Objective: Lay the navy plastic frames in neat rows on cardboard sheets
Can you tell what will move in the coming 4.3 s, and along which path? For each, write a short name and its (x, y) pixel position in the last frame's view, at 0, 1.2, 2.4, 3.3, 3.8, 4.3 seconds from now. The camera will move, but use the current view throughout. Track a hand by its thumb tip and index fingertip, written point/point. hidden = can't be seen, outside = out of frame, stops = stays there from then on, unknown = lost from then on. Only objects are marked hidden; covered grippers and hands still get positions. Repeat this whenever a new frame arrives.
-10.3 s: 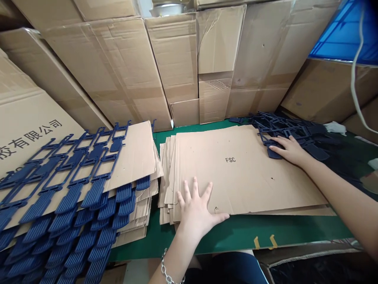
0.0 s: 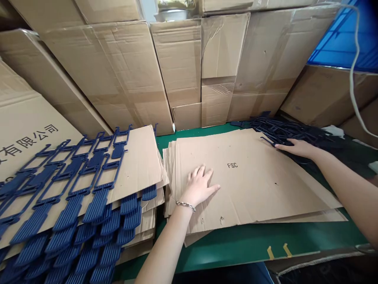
navy plastic frame: hidden (223, 148) (223, 157) hidden hidden (181, 157)
navy plastic frame: hidden (223, 148) (199, 206) (195, 210) (195, 209) (200, 195)
navy plastic frame: hidden (223, 148) (206, 199) (199, 216) (199, 213) (201, 199)
left hand: (220, 185)/(212, 170) (211, 175)/(197, 159) (205, 172)/(201, 161) (202, 199)/(218, 175) (198, 199)/(214, 174) (196, 172)/(194, 157)
right hand: (274, 146)/(289, 141) (237, 163)/(230, 159) (248, 147)/(249, 144) unknown

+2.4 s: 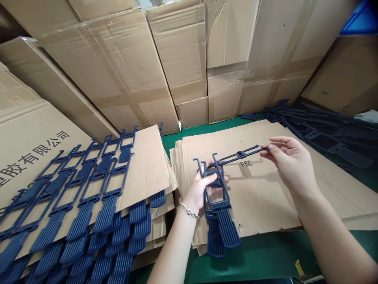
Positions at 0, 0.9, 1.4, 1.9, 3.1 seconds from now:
navy plastic frame: (237, 156) hidden hidden (190, 157) (190, 157)
navy plastic frame: (213, 211) (209, 221) (209, 220) (213, 201) (227, 157)
navy plastic frame: (220, 204) (214, 228) (214, 225) (215, 206) (222, 203)
left hand: (217, 175)/(212, 161) (217, 210)/(233, 178) (212, 209)/(228, 177) (208, 176)/(203, 157) (194, 164)/(203, 159)

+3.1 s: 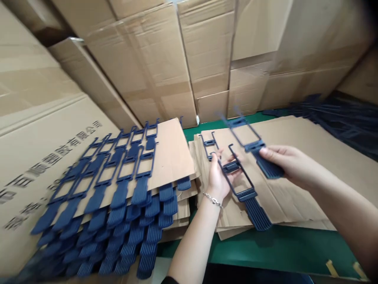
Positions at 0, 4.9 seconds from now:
navy plastic frame: (253, 145) (163, 130)
navy plastic frame: (243, 190) (169, 161)
left hand: (217, 152)/(224, 148) (234, 160)/(235, 159)
right hand: (252, 151)/(253, 161) (352, 128)/(358, 125)

